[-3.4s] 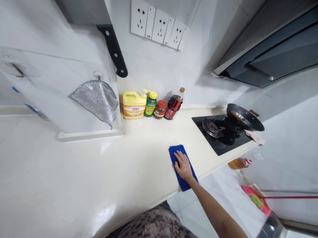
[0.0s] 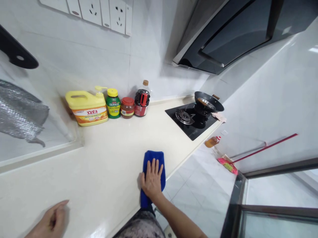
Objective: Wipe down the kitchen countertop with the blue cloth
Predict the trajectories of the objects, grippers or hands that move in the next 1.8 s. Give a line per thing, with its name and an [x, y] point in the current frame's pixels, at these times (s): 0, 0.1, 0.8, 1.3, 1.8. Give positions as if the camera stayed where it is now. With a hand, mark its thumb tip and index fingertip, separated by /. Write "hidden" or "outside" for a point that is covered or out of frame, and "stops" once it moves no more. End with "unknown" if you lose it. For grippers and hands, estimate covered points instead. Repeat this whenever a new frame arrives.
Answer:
blue cloth: [153, 177] [143, 186] [135, 193] [118, 207] outside
right hand: [142, 174]/[148, 161] [128, 185]/[136, 167] [137, 188]/[131, 177] [117, 206]/[110, 191] outside/[37, 235]

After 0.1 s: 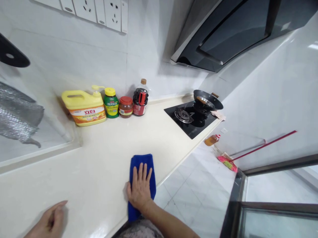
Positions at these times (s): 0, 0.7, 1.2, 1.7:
blue cloth: [142, 185] [134, 192] [117, 207] outside
right hand: [127, 185]/[135, 167] [135, 188]/[129, 176] [115, 206]/[109, 191] outside/[34, 237]

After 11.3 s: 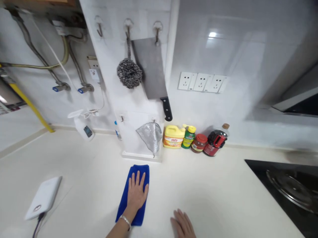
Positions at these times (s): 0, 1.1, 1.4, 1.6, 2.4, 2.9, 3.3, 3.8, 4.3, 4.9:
blue cloth: [134, 194] [199, 221] [205, 206] [208, 198] [206, 217] [201, 226] [202, 234] [203, 234] [199, 237] [197, 223]
left hand: [146, 185]/[144, 173] [213, 229]/[220, 213] [219, 215]/[226, 202] [221, 206]/[227, 195] [219, 232]/[224, 215] outside/[225, 221] outside/[218, 225] outside/[206, 231] outside/[201, 237] [192, 236]/[192, 216]

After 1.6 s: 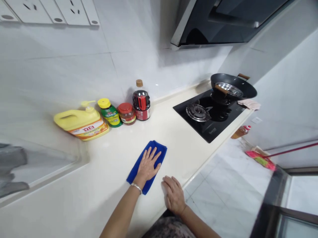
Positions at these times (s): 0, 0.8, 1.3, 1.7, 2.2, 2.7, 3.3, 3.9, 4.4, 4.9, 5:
blue cloth: [147, 167] [145, 187] [144, 196] [147, 199] [146, 201] [143, 207] [140, 196] [152, 236] [173, 197] [185, 175] [186, 172]
left hand: [158, 163]/[160, 152] [158, 186]/[159, 171] [160, 190]/[161, 174] [160, 197]/[158, 181] [159, 214]/[149, 195] [146, 222]/[147, 203] [135, 215]/[135, 195] outside/[150, 230] outside/[184, 236] [154, 186]/[152, 176] [154, 186]/[152, 176]
right hand: [167, 195]/[161, 183] [189, 174]/[185, 165] [190, 178]/[184, 169] [189, 176]/[184, 171] [159, 194]/[154, 183] [157, 201]/[154, 192] [144, 193]/[137, 184] [167, 237]/[158, 229] unknown

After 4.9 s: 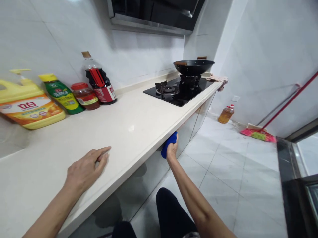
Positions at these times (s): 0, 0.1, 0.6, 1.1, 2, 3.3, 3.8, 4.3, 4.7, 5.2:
blue cloth: [161, 150] [164, 147] [120, 197] [147, 166] [158, 155] [153, 162] [168, 148] [143, 176] [109, 214] outside

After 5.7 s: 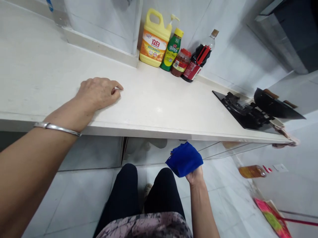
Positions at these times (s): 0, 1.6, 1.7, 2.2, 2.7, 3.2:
blue cloth: [184, 159] [137, 150] [132, 150] [141, 150] [155, 151] [118, 152]
right hand: [190, 151]/[184, 152] [143, 154]/[136, 140] [138, 153]/[130, 140] [146, 152]/[137, 141] [163, 155]/[156, 142] [129, 153]/[117, 142]

